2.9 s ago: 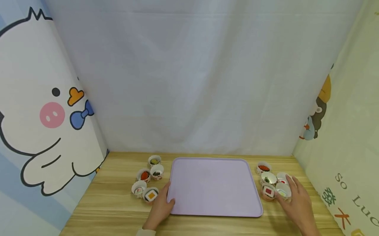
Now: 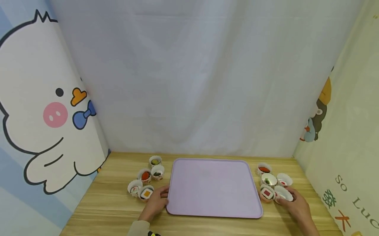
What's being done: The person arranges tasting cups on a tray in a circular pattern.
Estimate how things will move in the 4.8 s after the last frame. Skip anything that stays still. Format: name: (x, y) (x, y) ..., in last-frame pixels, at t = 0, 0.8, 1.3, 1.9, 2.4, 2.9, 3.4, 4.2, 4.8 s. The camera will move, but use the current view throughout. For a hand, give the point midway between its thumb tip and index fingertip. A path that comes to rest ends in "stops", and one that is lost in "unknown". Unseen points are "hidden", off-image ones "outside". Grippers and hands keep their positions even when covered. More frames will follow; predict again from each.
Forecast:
white cup with pale yellow food: (283, 195) (288, 187) (271, 175) (259, 171) (242, 161) (228, 158) (220, 161) (213, 162) (211, 162)
right hand: (273, 189) (278, 180) (263, 170) (251, 166) (235, 158) (224, 156) (215, 158) (209, 159) (208, 160)

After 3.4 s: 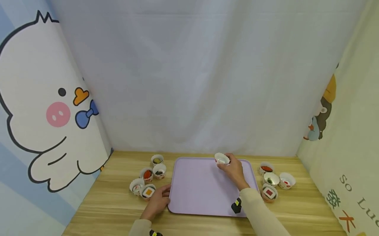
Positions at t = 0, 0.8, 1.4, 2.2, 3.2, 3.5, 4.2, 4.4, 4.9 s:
white cup with pale yellow food: (222, 160) (214, 161) stops
right hand: (217, 157) (211, 158) (210, 159) (221, 150) (253, 160) (261, 165) (270, 178) (268, 183) (262, 188)

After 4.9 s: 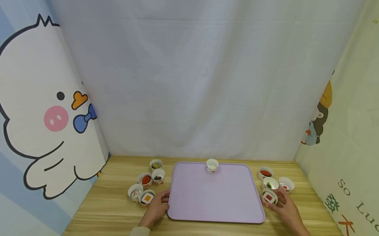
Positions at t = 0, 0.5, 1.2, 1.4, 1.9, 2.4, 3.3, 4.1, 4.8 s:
cup with red-centered sushi: (269, 198) (269, 198) (269, 198) (269, 199) (271, 201) (275, 195) (259, 179) (242, 169) (230, 170)
right hand: (262, 192) (260, 193) (259, 194) (259, 194) (261, 193) (265, 189) (252, 173) (236, 166) (225, 166)

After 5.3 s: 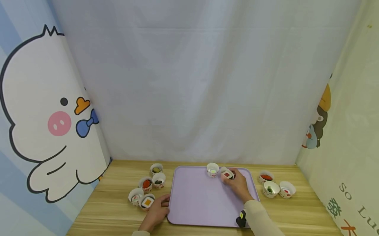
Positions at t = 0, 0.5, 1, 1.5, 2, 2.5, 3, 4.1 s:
right hand: (221, 171) (219, 172) (221, 172) (223, 169) (233, 165) (257, 164) (279, 167) (286, 179)

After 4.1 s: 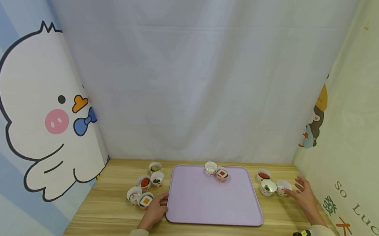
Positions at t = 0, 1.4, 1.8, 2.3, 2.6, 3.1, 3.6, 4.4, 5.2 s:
white cup with small red piece: (284, 188) (284, 187) (285, 188) (292, 185) (294, 182) (289, 181) (275, 182) (247, 180) (234, 181)
right hand: (283, 178) (274, 183) (275, 183) (282, 180) (284, 177) (279, 176) (265, 176) (240, 176) (228, 177)

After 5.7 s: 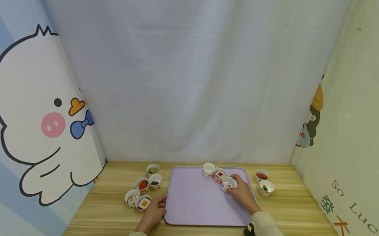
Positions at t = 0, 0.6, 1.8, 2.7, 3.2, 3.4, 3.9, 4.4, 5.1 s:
right hand: (224, 179) (225, 180) (235, 171) (253, 168) (259, 172) (261, 174) (263, 177) (261, 180) (259, 182)

